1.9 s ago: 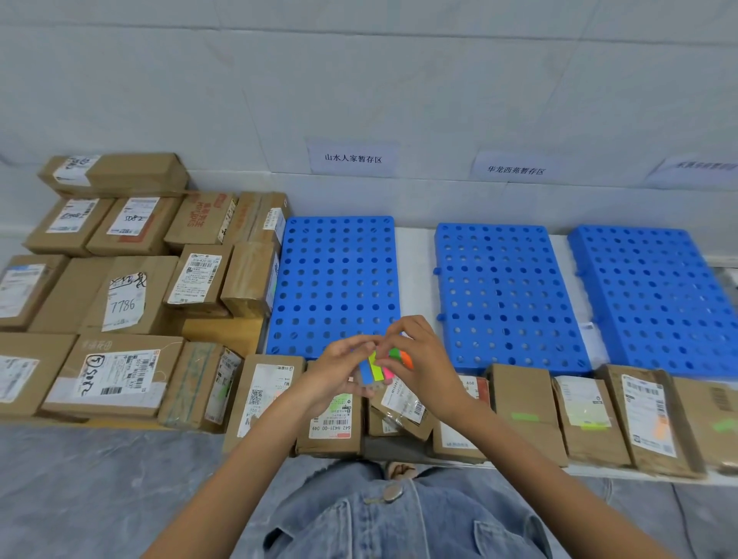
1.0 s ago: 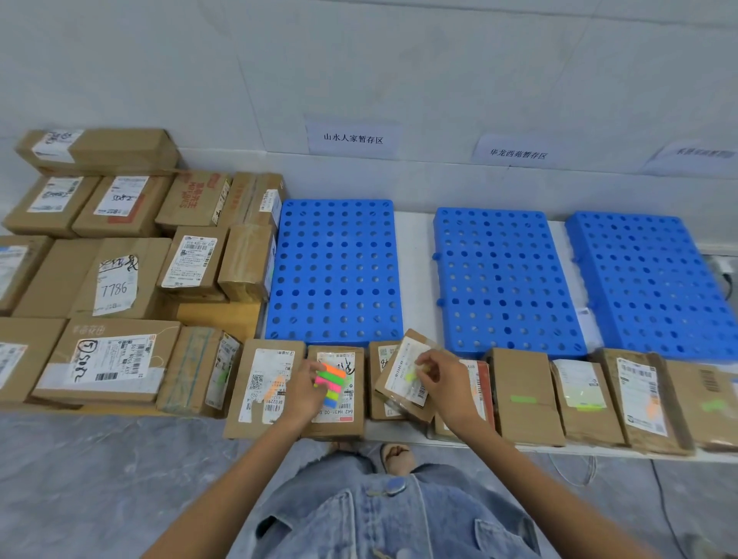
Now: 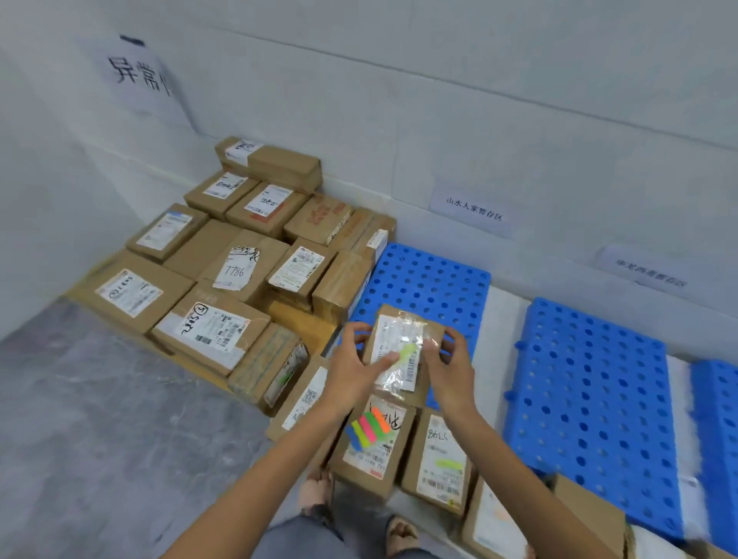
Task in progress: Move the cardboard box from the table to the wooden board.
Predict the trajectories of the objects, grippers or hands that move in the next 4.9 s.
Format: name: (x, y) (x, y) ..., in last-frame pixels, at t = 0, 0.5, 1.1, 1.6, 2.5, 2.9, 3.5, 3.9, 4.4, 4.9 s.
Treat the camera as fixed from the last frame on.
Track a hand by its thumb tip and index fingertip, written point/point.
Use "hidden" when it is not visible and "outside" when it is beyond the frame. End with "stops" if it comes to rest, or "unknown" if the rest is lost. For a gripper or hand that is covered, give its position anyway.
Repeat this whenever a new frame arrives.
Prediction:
multicolored sticky tab pad: (370, 429) (370, 429) (370, 429) (370, 429) (370, 429) (370, 429) (372, 427) (374, 429) (376, 438) (385, 416)
small cardboard box with red print: (400, 354) (289, 278) (278, 303) (289, 310) stops
large white-taped box marked 5082: (211, 330) (211, 330) (213, 328) (208, 329) (330, 298) (472, 461) (486, 479) (495, 501) (512, 538) outside
yellow sticky tab: (405, 352) (290, 297) hidden hidden hidden hidden hidden hidden hidden hidden
left hand: (397, 352)/(370, 328) (238, 272)/(238, 265) (201, 300)/(212, 293) (194, 346)/(159, 343) (326, 304)/(304, 265) (440, 433)/(443, 404) (378, 444)/(369, 409) (380, 445)/(369, 410) (380, 456)/(371, 422) (392, 426)/(390, 420)
right hand: (428, 339)/(440, 324) (301, 294)/(317, 260) (293, 317)/(294, 291) (234, 312)/(230, 296) (381, 302)/(364, 279) (494, 463)/(484, 435) (491, 482)/(488, 455) (491, 481)/(491, 456) (498, 489)/(498, 458) (519, 477)/(512, 453)

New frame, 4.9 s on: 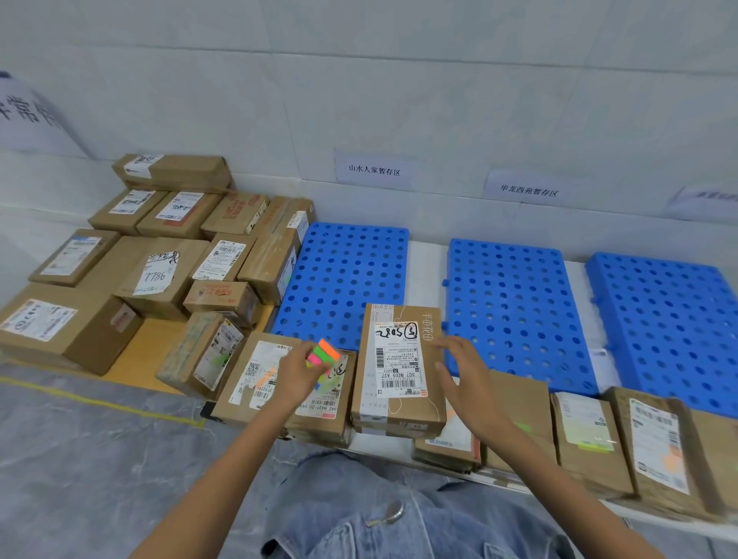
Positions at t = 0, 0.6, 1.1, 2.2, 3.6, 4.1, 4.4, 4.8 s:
multicolored sticky tab pad: (322, 356) (398, 321) (404, 339) (402, 345) (345, 386) (348, 383) stops
large white-taped box marked 5082: (400, 365) (400, 365) (400, 365) (400, 365) (400, 365) (356, 317) (209, 254) outside
orange sticky tab: hidden hidden hidden (420, 318) (407, 361) (387, 331) (293, 282) (114, 263)
left hand: (331, 365)/(327, 358) (415, 318)/(420, 314) (420, 317)/(428, 320) (415, 308)/(425, 323) (334, 366)/(321, 344) (377, 327)/(346, 312) (267, 284)/(241, 267) (18, 279)/(29, 294)
right hand: (438, 361)/(429, 343) (417, 306)/(408, 283) (422, 304)/(425, 306) (423, 319)/(417, 315) (410, 359)/(415, 338) (388, 326)/(415, 296) (307, 272)/(328, 238) (136, 255)/(140, 226)

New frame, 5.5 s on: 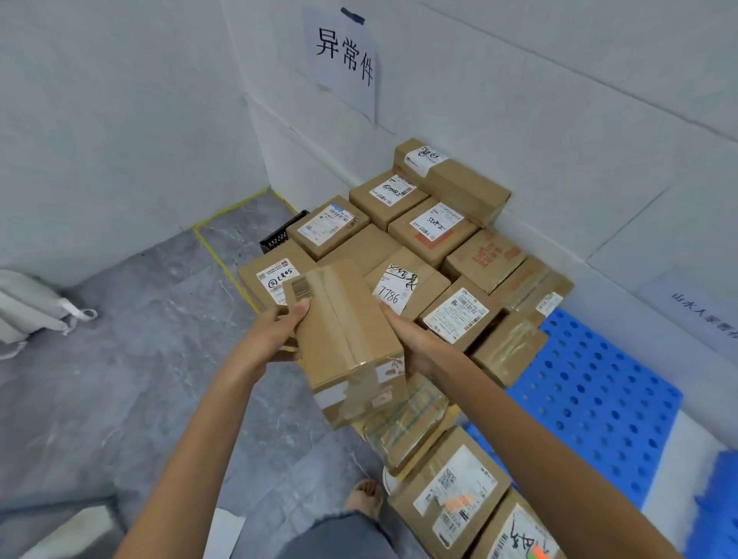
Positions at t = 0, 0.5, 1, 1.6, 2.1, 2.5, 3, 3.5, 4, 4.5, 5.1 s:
multicolored sticky tab pad: (537, 553) (537, 553) (537, 553) (537, 553) (537, 553) (537, 553) (537, 553) (537, 553) (537, 553) (530, 555) outside
large white-taped box marked 5082: (347, 338) (341, 316) (362, 358) (370, 362) (360, 364) (365, 374) stops
large cardboard box marked 2805: (274, 277) (274, 277) (274, 277) (274, 277) (274, 277) (293, 290) (270, 234) (580, 399) outside outside outside
orange sticky tab: (389, 332) (361, 310) (379, 351) (384, 357) (373, 357) stops
left hand: (307, 298)/(306, 309) (322, 308)/(293, 294) (337, 356)/(323, 341) (339, 359)/(336, 357) (325, 362)/(325, 358) (288, 301)/(267, 291) (254, 252)/(230, 228) (578, 433)/(559, 361) outside outside/(546, 544) outside
right hand: (370, 296)/(361, 316) (377, 312)/(376, 278) (399, 344)/(378, 313) (394, 337)/(379, 315) (383, 347)/(369, 326) (331, 286)/(321, 271) (318, 242)/(298, 220) (625, 460)/(634, 415) outside outside outside

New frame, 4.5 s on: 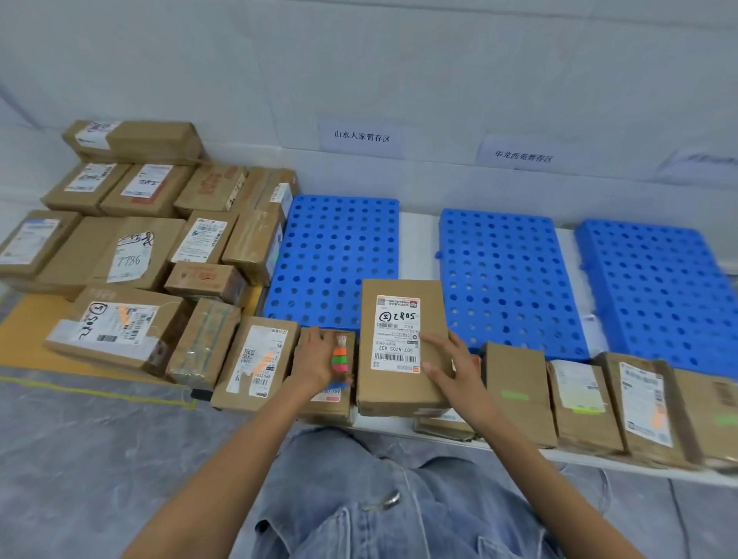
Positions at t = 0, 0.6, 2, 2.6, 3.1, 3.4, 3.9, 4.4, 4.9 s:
multicolored sticky tab pad: (339, 358) (337, 300) (399, 323) (399, 325) (322, 359) (325, 366) (328, 376) stops
large cardboard box marked 2805: (402, 343) (403, 348) (404, 364) (404, 364) (404, 364) (404, 364) (347, 300) outside outside
green sticky tab: hidden hidden hidden (391, 319) (403, 335) (399, 341) (363, 297) outside outside
left hand: (350, 378)/(334, 340) (325, 291)/(341, 280) (395, 319)/(412, 297) (394, 342)/(396, 301) (312, 373)/(314, 344) (317, 360)/(311, 344) (342, 281)/(323, 260) outside outside
right hand: (425, 362)/(421, 334) (428, 323)/(417, 300) (397, 321)/(396, 312) (392, 319)/(391, 319) (409, 336)/(407, 334) (415, 355)/(410, 342) (381, 293)/(388, 251) outside outside

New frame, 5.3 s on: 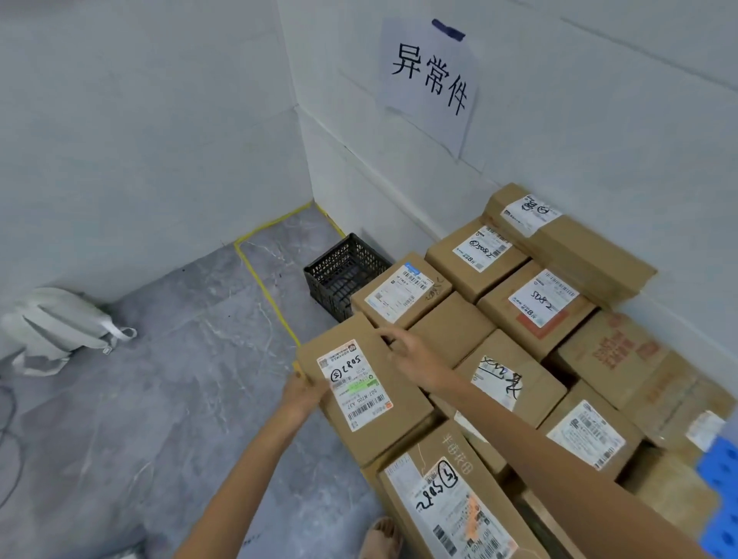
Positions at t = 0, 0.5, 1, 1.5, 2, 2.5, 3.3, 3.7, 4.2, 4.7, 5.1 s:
flat box with blue-and-white label: (401, 293) (402, 289) (425, 219) outside outside outside hidden hidden hidden hidden hidden
left hand: (332, 375)/(317, 365) (393, 278)/(383, 277) (404, 210)/(395, 185) outside outside outside outside outside outside outside outside
right hand: (391, 355)/(375, 335) (416, 301)/(411, 287) (442, 257)/(438, 215) outside outside outside unknown

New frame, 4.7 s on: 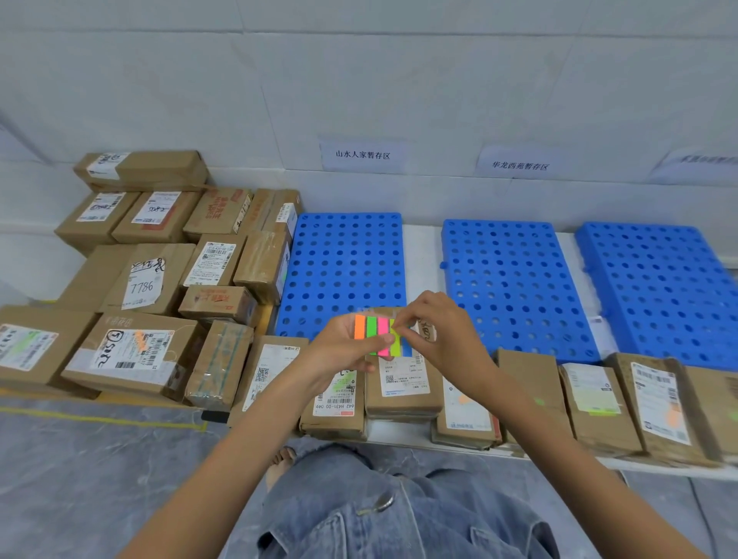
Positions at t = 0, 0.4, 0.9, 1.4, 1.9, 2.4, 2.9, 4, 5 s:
multicolored sticky tab pad: (381, 335) (342, 359) (339, 381) (346, 391) (346, 391) (346, 391) (346, 391) (346, 391) hidden
flat box with blue-and-white label: (402, 369) (402, 369) (402, 369) (338, 300) (30, 205) outside (19, 251) (33, 256) (33, 256)
yellow sticky tab: (394, 333) (408, 324) (405, 359) (364, 309) (101, 226) outside (47, 267) hidden hidden
left hand: (395, 334)/(394, 322) (353, 364)/(338, 345) (337, 360)/(331, 341) (353, 299)/(331, 290) (77, 226)/(62, 213) outside (46, 264)/(11, 239) (158, 244)/(171, 239) (178, 255)/(175, 240)
right hand: (396, 331)/(395, 329) (417, 319)/(415, 317) (424, 367)/(418, 354) (361, 303)/(380, 266) (121, 210)/(119, 174) (71, 234)/(66, 232) (122, 245)/(105, 243) (210, 256)/(216, 250) (204, 259)/(210, 243)

